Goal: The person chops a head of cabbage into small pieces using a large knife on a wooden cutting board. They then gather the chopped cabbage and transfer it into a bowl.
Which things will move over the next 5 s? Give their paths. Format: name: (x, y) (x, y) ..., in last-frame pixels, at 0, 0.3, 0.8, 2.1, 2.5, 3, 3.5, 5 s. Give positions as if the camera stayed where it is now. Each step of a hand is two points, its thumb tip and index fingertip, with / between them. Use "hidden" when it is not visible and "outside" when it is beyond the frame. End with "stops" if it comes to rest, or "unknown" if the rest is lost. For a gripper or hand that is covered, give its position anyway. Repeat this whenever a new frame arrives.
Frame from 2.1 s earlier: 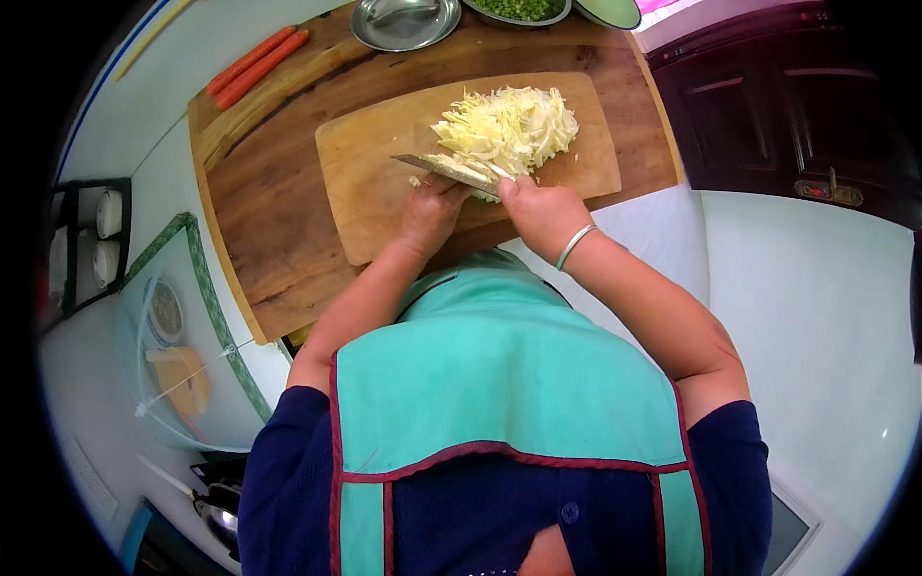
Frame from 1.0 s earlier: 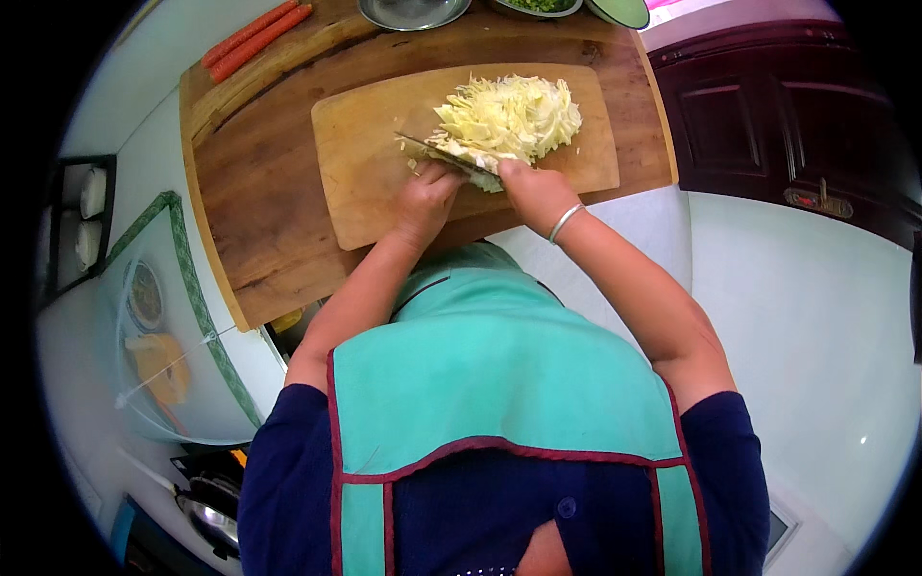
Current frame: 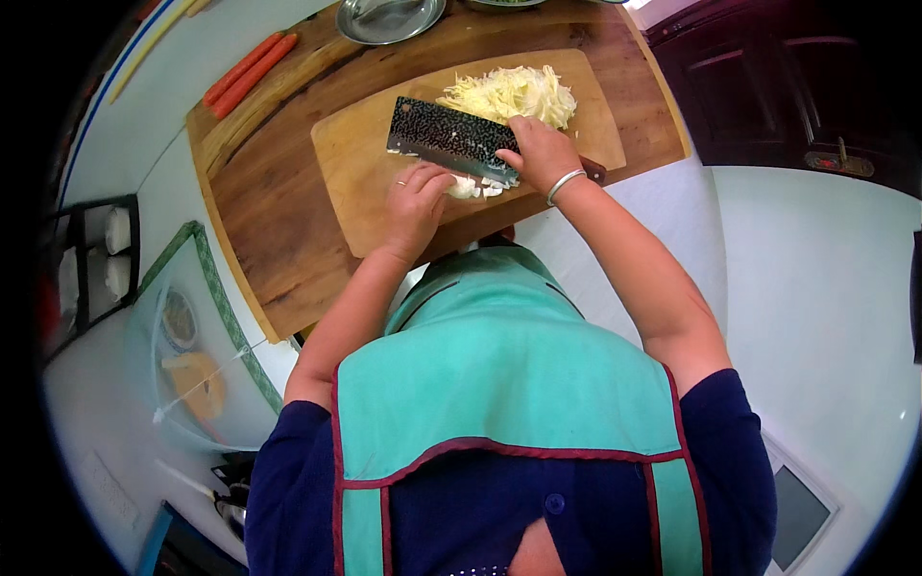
cleaver with wooden handle: (458, 141) (455, 145) (464, 143) (463, 44) (481, 72) (559, 57) (555, 57) (630, 71)
pile of shredded cabbage: (511, 98) (511, 98) (511, 98) (511, 98) (511, 98) (511, 98) (511, 98) (525, 113)
small white cabbage core piece: (461, 186) (448, 186) (557, 263) hidden hidden hidden hidden hidden
left hand: (443, 193)/(450, 180) (439, 198)/(439, 185) (555, 260)/(553, 259) (367, 127)/(421, 118) (399, 78)/(475, 77) (491, 198)/(492, 189) (487, 204)/(489, 187) (533, 108)/(542, 98)
right hand: (502, 153)/(516, 129) (498, 151)/(510, 125) (566, 261)/(558, 246) (553, 114)/(552, 101) (557, 130)/(558, 122) (602, 133)/(602, 130) (599, 126)/(598, 123) (622, 145)/(621, 151)

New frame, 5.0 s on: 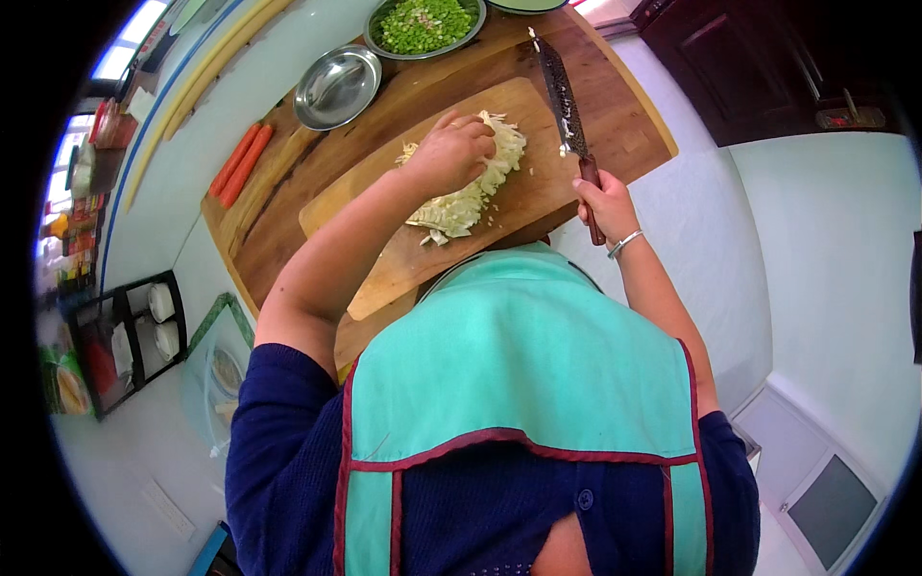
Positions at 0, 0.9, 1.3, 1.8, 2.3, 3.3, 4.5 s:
cleaver with wooden handle: (563, 101) (570, 98) (577, 96) (580, 95) (587, 95) (592, 115) (487, 199)
left hand: (478, 166)/(485, 153) (461, 152)/(469, 138) (456, 142)/(454, 131) (476, 176)/(478, 165) (478, 146)/(477, 141) (493, 140)/(511, 127) (490, 121)/(497, 126)
right hand: (575, 181)/(577, 185) (583, 179)/(584, 179) (591, 180)/(593, 183) (595, 178)/(596, 181) (599, 177)/(599, 178) (599, 199)/(601, 199) (581, 238)/(575, 216)

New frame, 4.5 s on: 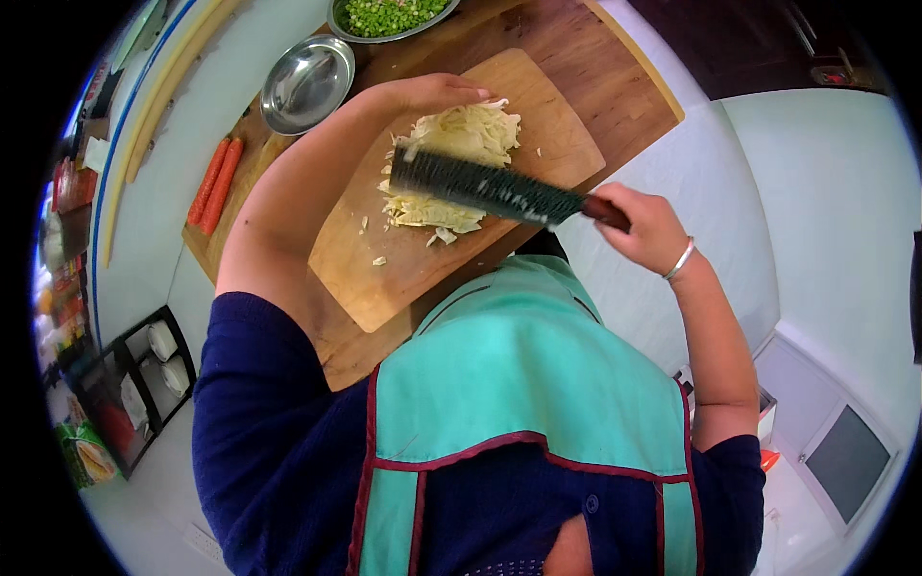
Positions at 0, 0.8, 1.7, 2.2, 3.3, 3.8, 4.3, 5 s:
cleaver with wooden handle: (497, 190) (469, 193) (524, 55) (420, 93) (466, 66) (445, 75) (388, 159) (390, 113)
pile of shredded cabbage: (452, 166) (448, 155) (447, 185) (436, 193) (439, 184) (440, 188) (440, 205) (434, 194)
left hand: (486, 99)/(493, 104) (466, 142)/(445, 115) (415, 206)/(404, 190) (465, 265)/(461, 251) (455, 253)/(439, 247) (402, 213)/(385, 209) (456, 256)/(438, 242) (437, 254)/(418, 248)
right hand: (603, 224)/(596, 201) (538, 132)/(532, 132) (618, 92)/(619, 76) (520, 137)/(520, 124) (559, 128)/(562, 119) (541, 138)/(544, 129) (497, 180)/(495, 168) (499, 158)/(503, 148)

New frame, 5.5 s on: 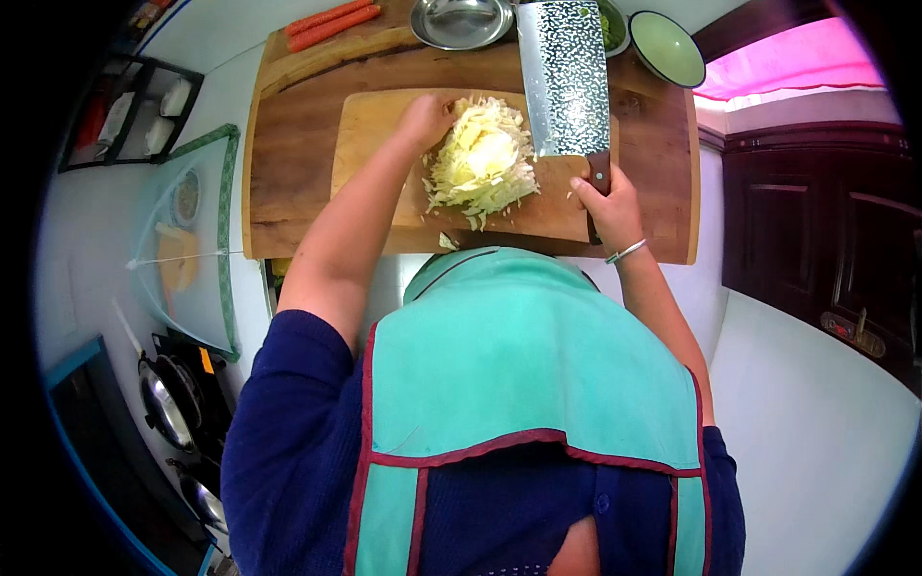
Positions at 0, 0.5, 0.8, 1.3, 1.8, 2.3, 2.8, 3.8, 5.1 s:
cleaver with wooden handle: (566, 82) (501, 97) (478, 109) (563, 53) (575, 102) (530, 135) (532, 107) (513, 92) (519, 118)
left hand: (455, 116)/(453, 101) (413, 197)/(409, 192) (441, 238)/(430, 235) (449, 172)/(442, 169) (498, 124)/(479, 93) (508, 188)/(491, 105) (515, 178)/(498, 114) stops
right hand: (574, 179)/(583, 179) (541, 181)/(547, 174) (529, 184)/(534, 176) (583, 154)/(591, 151) (592, 189)/(607, 185) (570, 194)/(579, 174) (573, 156)/(578, 147) (557, 130)/(559, 132) (553, 169)/(554, 156)

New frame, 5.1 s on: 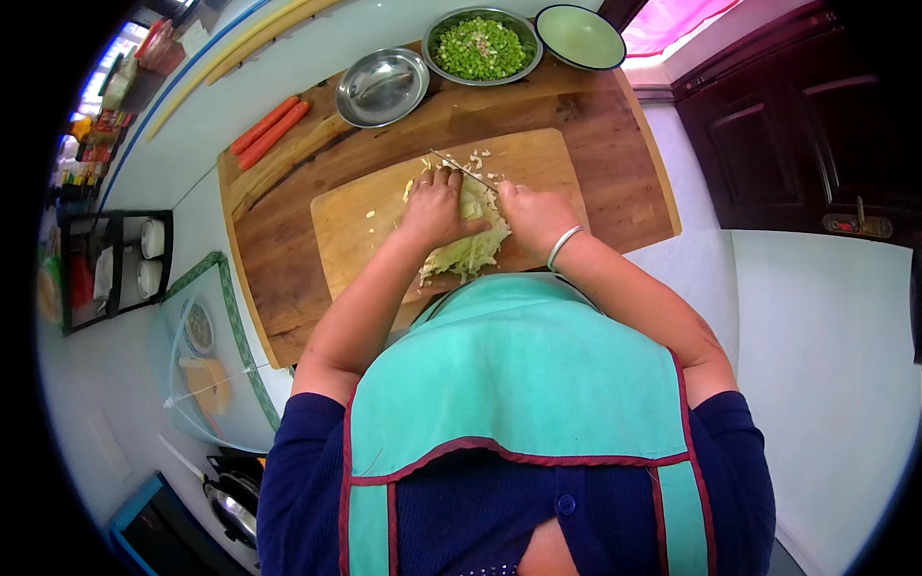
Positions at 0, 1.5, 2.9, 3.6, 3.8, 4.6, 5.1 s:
cleaver with wooden handle: (468, 173) (470, 174) (464, 182) (468, 200) (467, 188) (474, 205) (469, 192)
left hand: (483, 225)/(452, 172) (482, 224)/(446, 175) (475, 229)/(438, 180) (477, 227)/(437, 184) (477, 228)/(438, 181) (467, 218)/(426, 181) (468, 218)/(425, 181)
right hand: (516, 208)/(512, 195) (526, 218)/(524, 207) (514, 231)/(515, 218) (523, 239)/(523, 228) (515, 233)/(512, 222) (539, 251)/(537, 243) (521, 234)/(518, 224)

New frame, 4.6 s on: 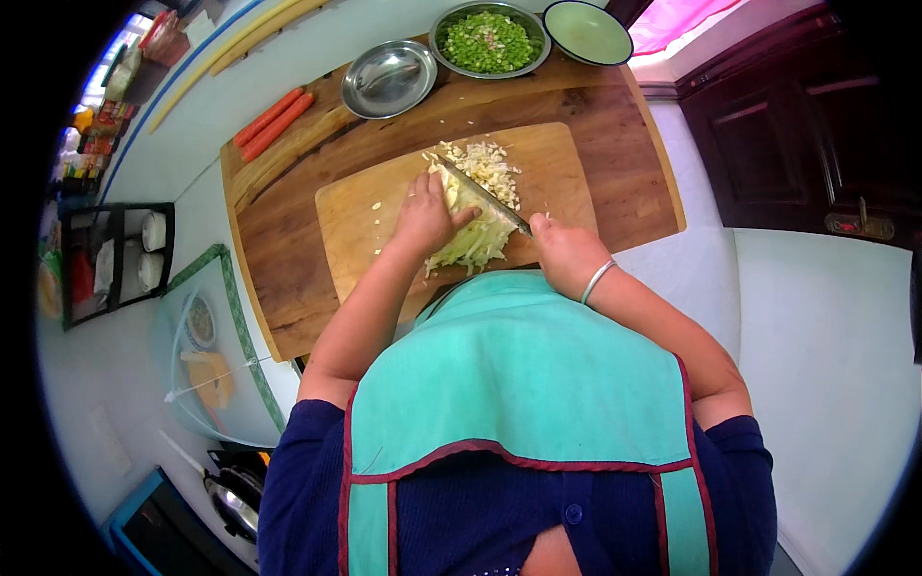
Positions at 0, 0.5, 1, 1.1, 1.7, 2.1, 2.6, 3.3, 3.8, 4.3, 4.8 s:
cleaver with wooden handle: (483, 196) (478, 184) (479, 195) (475, 191) (478, 196) (467, 185) (483, 168) (490, 194) (481, 202) (477, 195) (486, 182)
left hand: (475, 210)/(433, 172) (475, 210)/(432, 173) (474, 209)/(433, 176) (474, 211)/(434, 177) (462, 204)/(432, 175) (463, 209)/(436, 178) (487, 238)/(439, 176) (472, 225)/(412, 170) (471, 221)/(423, 177) (474, 225)/(424, 179) (459, 212)/(418, 171)
right hand: (548, 243)/(546, 235) (529, 226)/(526, 216) (540, 239)/(539, 230) (531, 234)/(529, 225) (541, 244)/(539, 234) (521, 234)/(519, 221) (534, 217)/(533, 203) (547, 237)/(546, 228) (542, 248)/(537, 237) (529, 239)/(526, 228) (534, 233)/(534, 215)

